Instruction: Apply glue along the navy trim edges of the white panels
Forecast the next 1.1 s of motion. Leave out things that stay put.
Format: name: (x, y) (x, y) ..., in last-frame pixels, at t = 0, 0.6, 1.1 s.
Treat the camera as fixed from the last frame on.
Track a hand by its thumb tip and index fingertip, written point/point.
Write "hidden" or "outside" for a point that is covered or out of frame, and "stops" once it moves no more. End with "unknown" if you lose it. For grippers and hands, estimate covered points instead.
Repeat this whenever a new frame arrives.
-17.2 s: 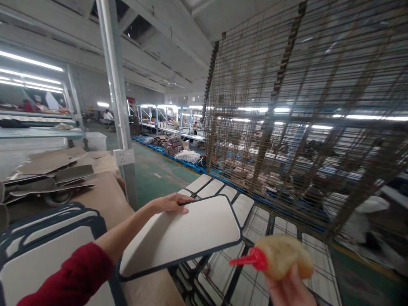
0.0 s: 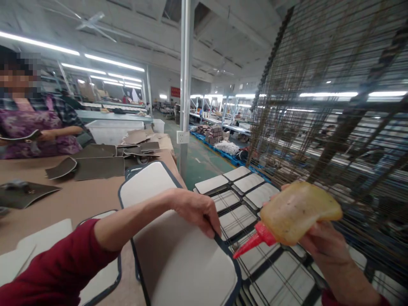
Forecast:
glue squeeze bottle with red nozzle: (296, 213) (283, 211) (271, 208)
white panel with navy trim: (182, 259) (183, 272) (175, 270)
left hand: (219, 250)/(219, 250) (216, 263)/(222, 259) (205, 263)/(213, 259)
right hand: (307, 218)/(287, 195) (298, 214)/(268, 182) (280, 211)/(261, 184)

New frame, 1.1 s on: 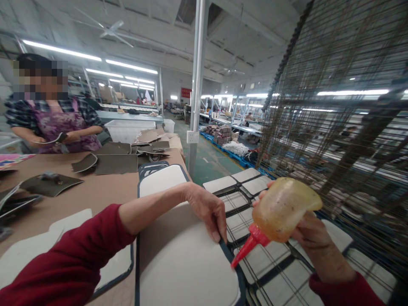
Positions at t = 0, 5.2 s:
white panel with navy trim: (185, 263) (162, 222)
left hand: (215, 258)/(222, 256) (190, 184)/(185, 189)

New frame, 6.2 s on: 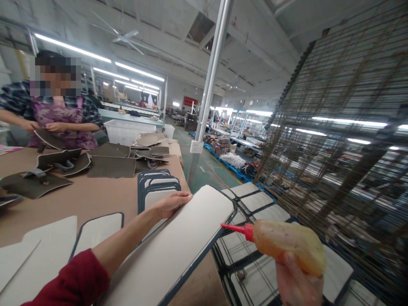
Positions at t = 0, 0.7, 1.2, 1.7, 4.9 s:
glue squeeze bottle with red nozzle: (286, 243) (274, 239) (270, 241) (284, 254) hidden
white panel with navy trim: (172, 248) (173, 251) (179, 249) (191, 245) (208, 203)
left hand: (197, 198)/(189, 203) (198, 198)/(190, 201) (202, 196)/(195, 199) (212, 192)/(205, 195) (194, 170)/(196, 172)
right hand: (283, 244)/(299, 234) (275, 239)/(286, 226) (271, 243)/(274, 237) (285, 258)/(291, 246) unknown

